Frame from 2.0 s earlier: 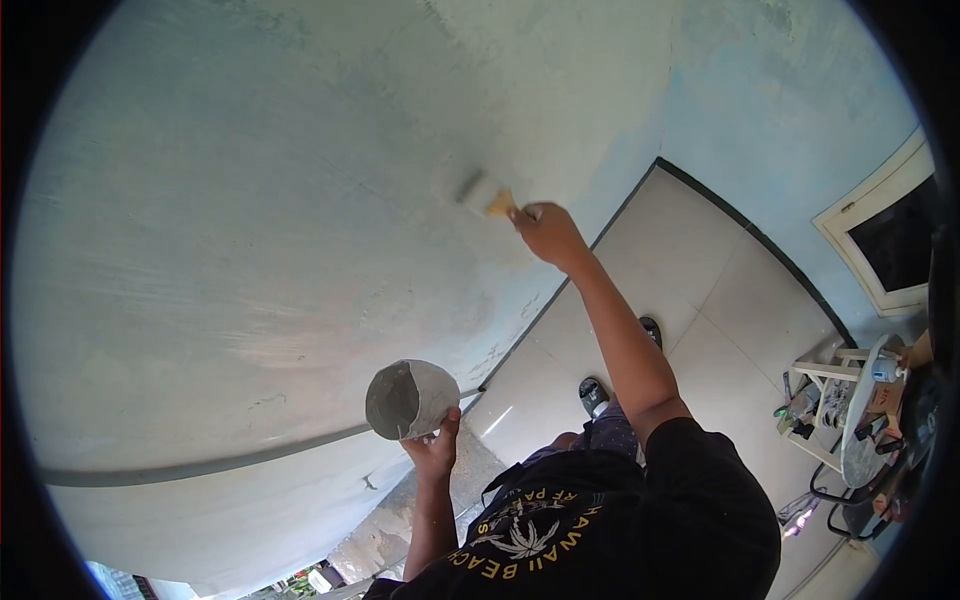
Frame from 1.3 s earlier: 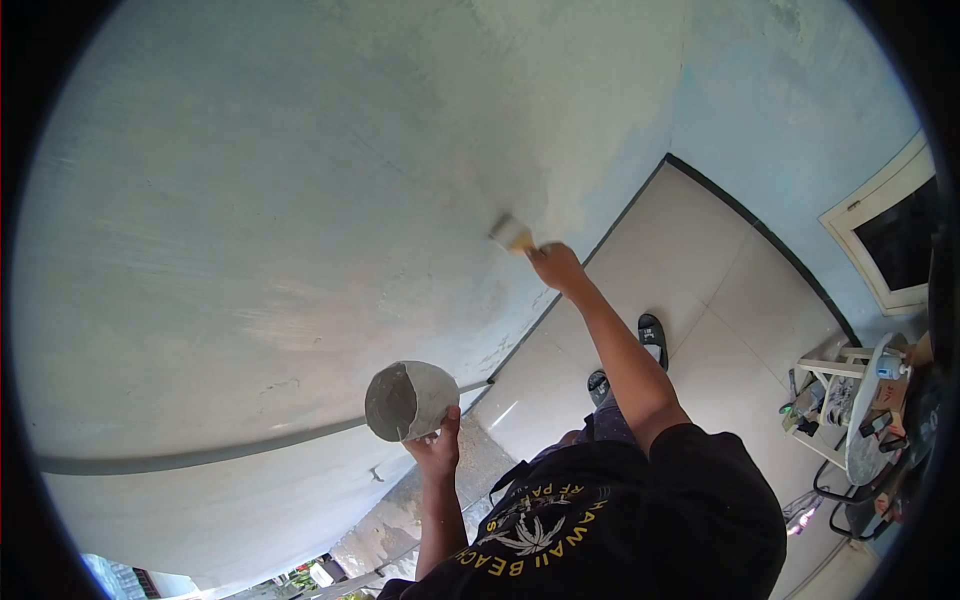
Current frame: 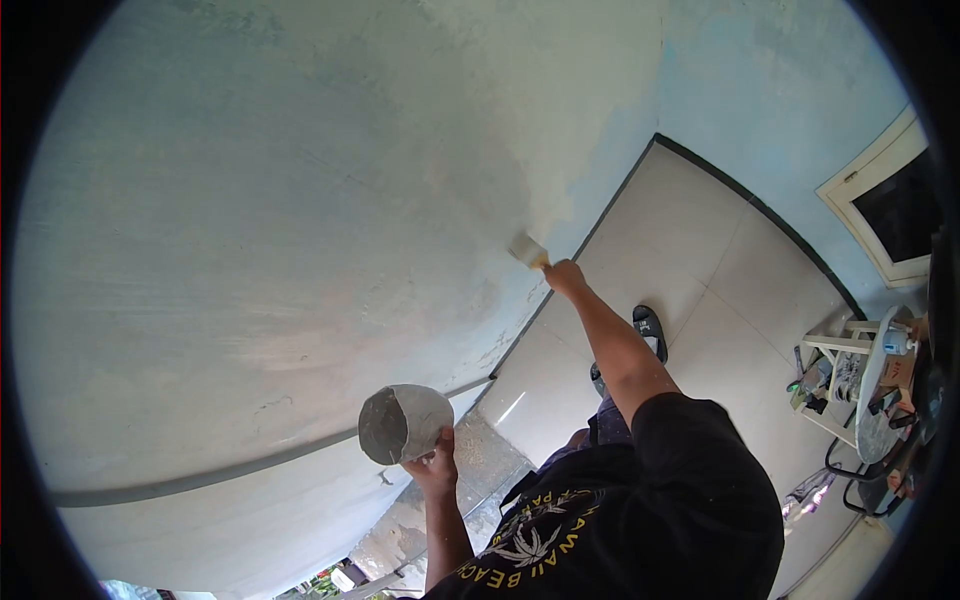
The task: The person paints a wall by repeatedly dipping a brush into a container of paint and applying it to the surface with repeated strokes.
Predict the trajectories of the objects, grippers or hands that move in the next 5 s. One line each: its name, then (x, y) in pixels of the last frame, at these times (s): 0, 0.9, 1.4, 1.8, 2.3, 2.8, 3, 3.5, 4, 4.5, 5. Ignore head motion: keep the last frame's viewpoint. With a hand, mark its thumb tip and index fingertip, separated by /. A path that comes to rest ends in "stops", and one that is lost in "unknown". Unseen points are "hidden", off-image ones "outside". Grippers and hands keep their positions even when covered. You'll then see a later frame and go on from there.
wooden-handled paintbrush: (533, 253) (533, 234) (447, 161) (524, 256) (396, 142) (501, 253) (525, 266) (411, 175) (528, 270) (487, 202) (521, 256)
cut plastic paint container: (405, 424) (416, 420) (421, 417) (414, 425) (409, 419) (406, 420) (408, 425) (397, 428) (504, 460) (542, 462) (552, 487)
left hand: (448, 432)/(403, 417) (458, 425)/(414, 408) (464, 425)/(420, 408) (458, 429)/(414, 413) (453, 424)/(416, 409) (450, 423)/(405, 410) (453, 429)/(402, 415) (440, 419)/(397, 417) (544, 429)/(505, 448) (576, 430)/(548, 447) (582, 452)/(556, 469)
right hand: (538, 264)/(551, 276) (543, 243)/(558, 253) (476, 180)/(486, 204) (531, 259)/(541, 272) (428, 158)/(456, 193) (512, 267)/(524, 277) (527, 272)/(538, 287) (433, 201)/(445, 219) (529, 271)/(540, 282) (504, 217)/(517, 232) (524, 252)/(538, 261)

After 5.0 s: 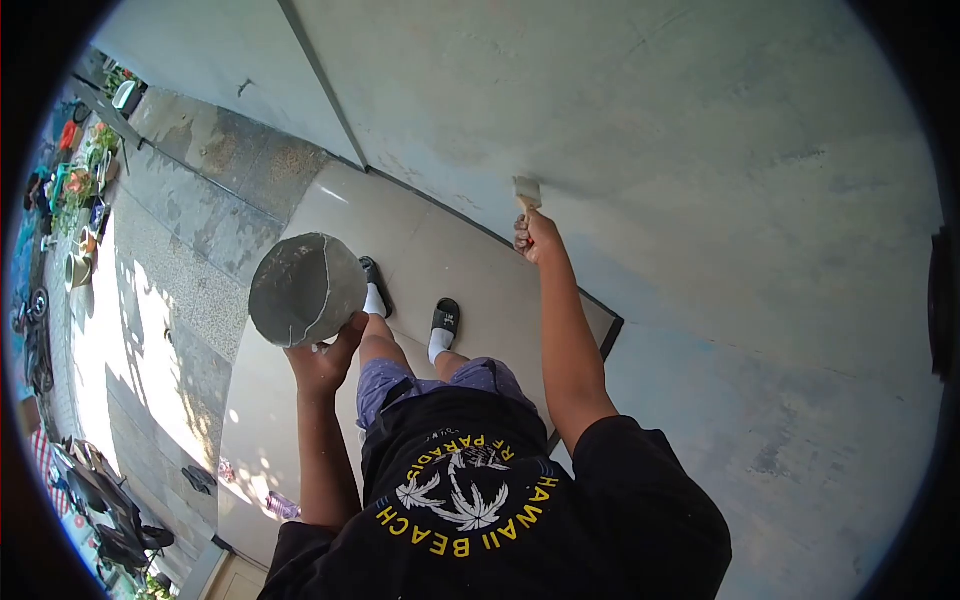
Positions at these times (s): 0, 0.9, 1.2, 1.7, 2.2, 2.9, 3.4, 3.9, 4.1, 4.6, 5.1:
wooden-handled paintbrush: (528, 201) (494, 202) (596, 173) (541, 205) (626, 183) (520, 182) (541, 155) (505, 196) (562, 176) (488, 237) (571, 152)
cut plastic paint container: (307, 291) (300, 288) (290, 292) (310, 286) (281, 286) (292, 263) (299, 242) (281, 256) (290, 244) (303, 254) (302, 255)
left hand: (358, 314)/(327, 288) (352, 316)/(318, 286) (342, 321)/(308, 289) (365, 321)/(330, 285) (334, 317)/(301, 286) (347, 293)/(311, 261) (353, 272)/(318, 240) (340, 283)/(302, 252) (348, 274)/(309, 239) (363, 289)/(323, 250) (361, 294)/(322, 253)
right hand: (531, 203)/(524, 218) (503, 198)/(493, 211) (587, 197)/(565, 211) (541, 214)/(529, 230) (620, 204)/(589, 212) (523, 180)/(519, 196) (532, 168)/(515, 186) (510, 204)/(497, 218) (554, 196)/(533, 207) (491, 247)/(479, 261) (576, 180)/(554, 188)

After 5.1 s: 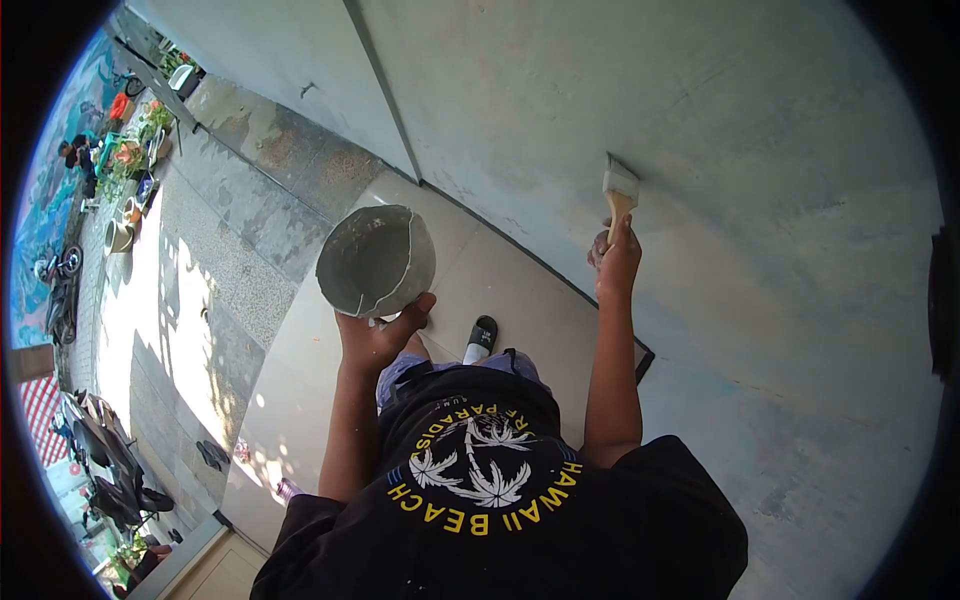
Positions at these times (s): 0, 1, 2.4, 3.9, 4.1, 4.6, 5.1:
wooden-handled paintbrush: (619, 195) (594, 201) (583, 201) (635, 219) (679, 225) (563, 232) (648, 253)
cut plastic paint container: (375, 262) (375, 237) (363, 232) (364, 241) (370, 241) (374, 239) (468, 279)
left hand: (425, 303)/(393, 263) (423, 275)/(393, 238) (411, 266)/(387, 239) (413, 275)/(379, 244) (420, 283)/(389, 242) (424, 285)/(389, 237) (490, 317)/(443, 238)
right hand: (622, 221)/(602, 227) (587, 217)/(571, 226) (566, 215)/(557, 224) (636, 238)/(620, 257) (671, 246)/(645, 263) (568, 240)/(551, 257) (674, 301)/(668, 267)

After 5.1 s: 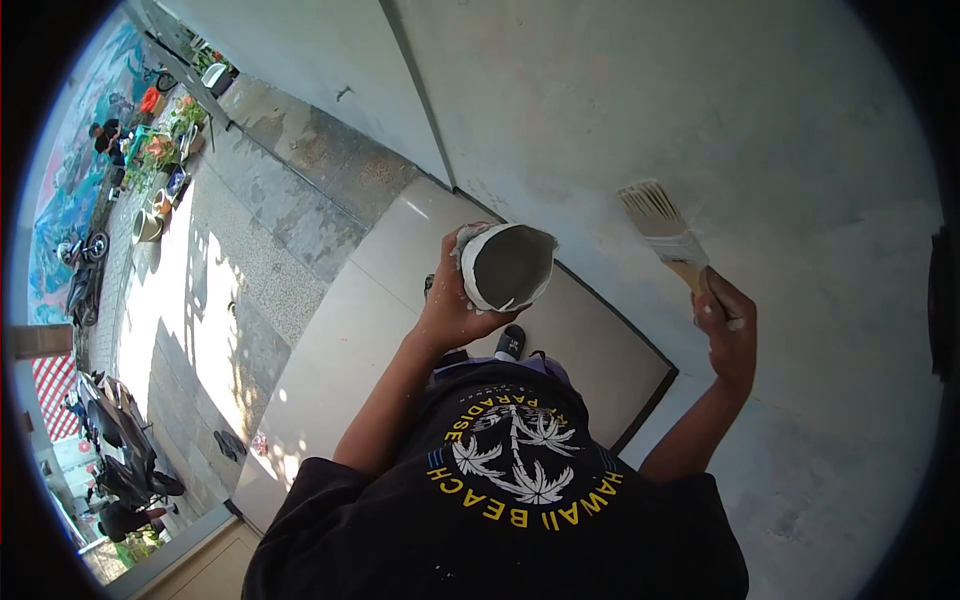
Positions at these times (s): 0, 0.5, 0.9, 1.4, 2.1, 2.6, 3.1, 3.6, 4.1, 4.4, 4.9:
wooden-handled paintbrush: (678, 249) (663, 326) (655, 327) (647, 340) (646, 335) (667, 337) (687, 331) (743, 299) (767, 272) (805, 287) (789, 324)
cut plastic paint container: (507, 268) (567, 283) (583, 298) (589, 305) (601, 308) (607, 306) (614, 297) (623, 276) (639, 264) (645, 266) (648, 252)
left hand: (526, 307)/(484, 228) (571, 325)/(549, 235) (585, 341)/(571, 248) (591, 344)/(576, 251) (603, 348)/(599, 252) (604, 344)/(601, 249) (610, 335)/(608, 242) (623, 329)/(621, 231) (630, 329)/(632, 225) (635, 328)/(640, 223) (642, 321)/(644, 207)
right hand: (703, 296)/(697, 264) (728, 360)/(722, 320) (719, 373)/(718, 343) (710, 386)/(705, 365) (700, 372)/(701, 357) (717, 381)/(718, 371) (744, 356)/(742, 359) (795, 289)/(798, 270) (807, 286)/(828, 283) (847, 312)/(863, 299) (843, 368)/(856, 349)

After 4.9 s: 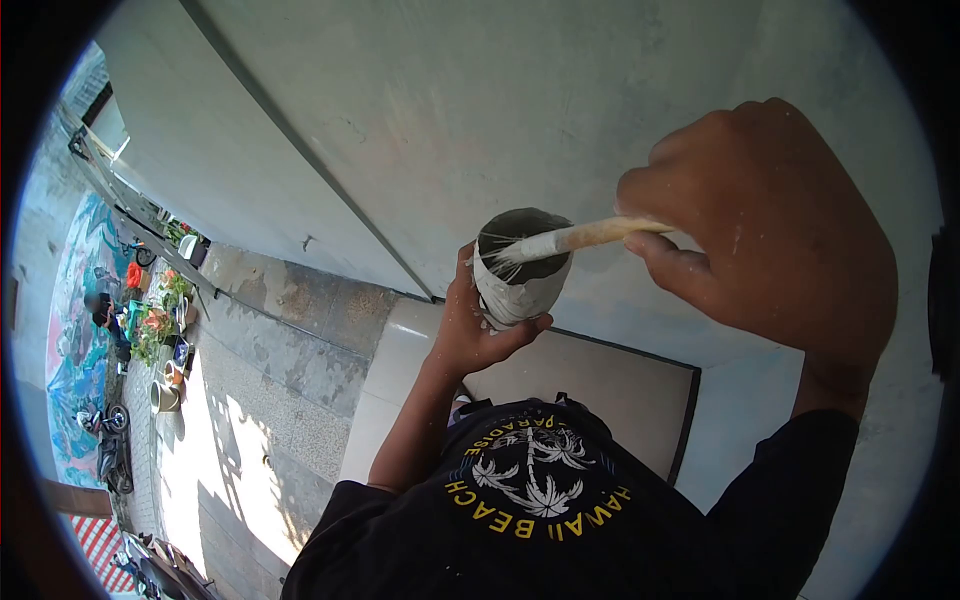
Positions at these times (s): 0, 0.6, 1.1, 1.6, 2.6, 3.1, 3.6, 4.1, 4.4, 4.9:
wooden-handled paintbrush: (566, 240) (629, 246) (608, 249) (579, 293) (514, 278) (517, 271) (503, 268) (495, 286) (501, 295) (482, 261)
cut plastic paint container: (522, 267) (514, 262) (507, 257) (388, 239) (334, 244) (338, 234) (336, 232) (333, 227) (328, 227) (348, 225)
left hand: (545, 320)/(505, 237) (537, 306)/(499, 236) (533, 305)/(492, 236) (421, 270)/(379, 241) (343, 275)/(346, 255) (346, 265)/(349, 241) (341, 261)/(344, 237) (343, 258)/(344, 233) (336, 257)/(332, 221) (353, 256)/(355, 228)
right hand: (663, 234)/(664, 211) (742, 252)/(725, 213) (693, 240)/(687, 208) (598, 318)/(591, 311) (514, 286)/(510, 289) (515, 281)/(508, 286) (505, 277)/(503, 287) (495, 293)/(491, 301) (501, 300)/(496, 309) (478, 273)/(478, 279)

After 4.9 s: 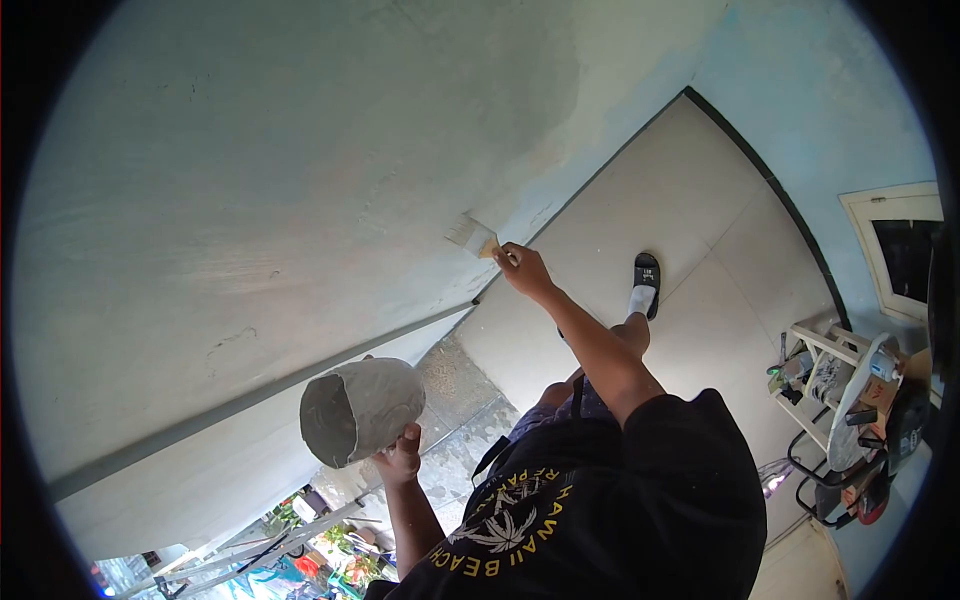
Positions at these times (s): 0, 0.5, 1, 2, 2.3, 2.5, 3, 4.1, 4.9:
wooden-handled paintbrush: (482, 242) (509, 214) (520, 213) (514, 247) (507, 242) (487, 226) (482, 230) (511, 250) (511, 245)
cut plastic paint container: (362, 409) (354, 429) (352, 434) (354, 465) (441, 481) (506, 468) (570, 477) (609, 483) (620, 472)
left hand: (409, 425)/(369, 397) (402, 440)/(349, 414) (400, 447)/(349, 420) (395, 456)/(374, 440) (468, 459)/(449, 455) (529, 440)/(517, 439) (588, 442)/(577, 450) (616, 453)/(608, 463) (629, 440)/(613, 459)
right hand: (495, 254)/(499, 258) (520, 224)/(530, 238) (525, 223)/(532, 238) (521, 247)/(525, 267) (509, 242)/(509, 252) (488, 227)/(491, 234) (487, 245)/(494, 255) (519, 250)/(528, 265) (516, 249)/(528, 259)

